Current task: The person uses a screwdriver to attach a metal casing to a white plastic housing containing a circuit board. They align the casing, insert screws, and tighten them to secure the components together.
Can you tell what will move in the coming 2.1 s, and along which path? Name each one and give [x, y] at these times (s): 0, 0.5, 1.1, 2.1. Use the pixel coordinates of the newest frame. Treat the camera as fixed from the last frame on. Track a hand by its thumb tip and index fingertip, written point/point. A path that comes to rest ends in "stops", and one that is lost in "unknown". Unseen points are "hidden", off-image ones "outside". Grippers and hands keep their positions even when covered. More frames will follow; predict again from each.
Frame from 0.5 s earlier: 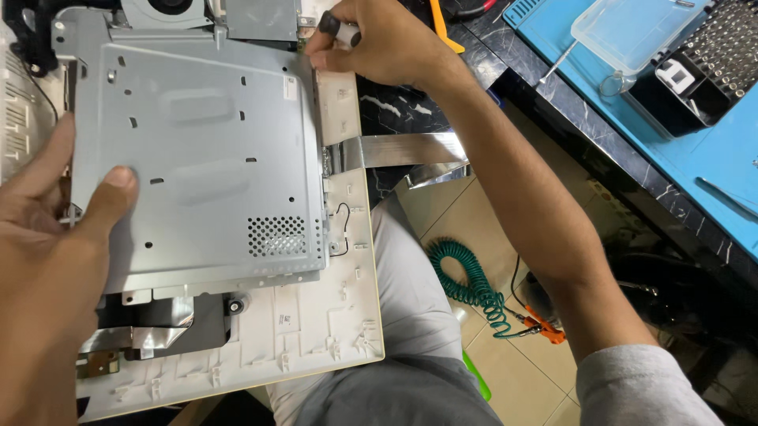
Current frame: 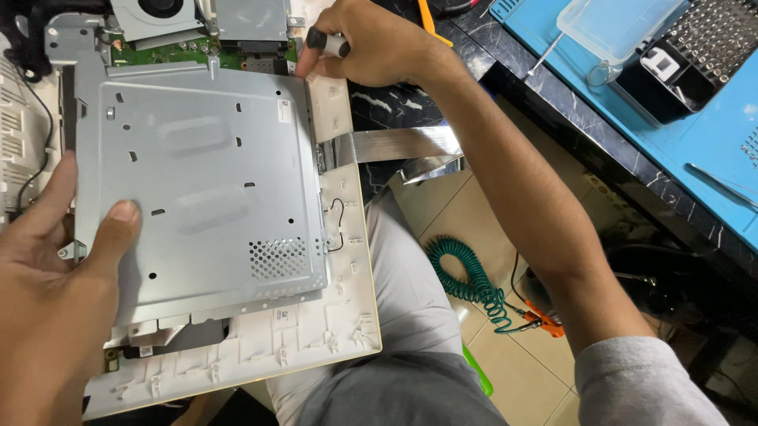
silver metal shield plate: [201, 185] [208, 197] [212, 195] [203, 187]
small screwdriver with black cap: [327, 43] [328, 51] [324, 35] [321, 10]
left hand: [129, 207]/[69, 160] [140, 220]/[77, 179] [150, 216]/[88, 173] [131, 212]/[73, 178]
right hand: [313, 67]/[301, 72] [315, 81]/[306, 81] [296, 95]/[316, 78] [284, 17]/[314, 57]

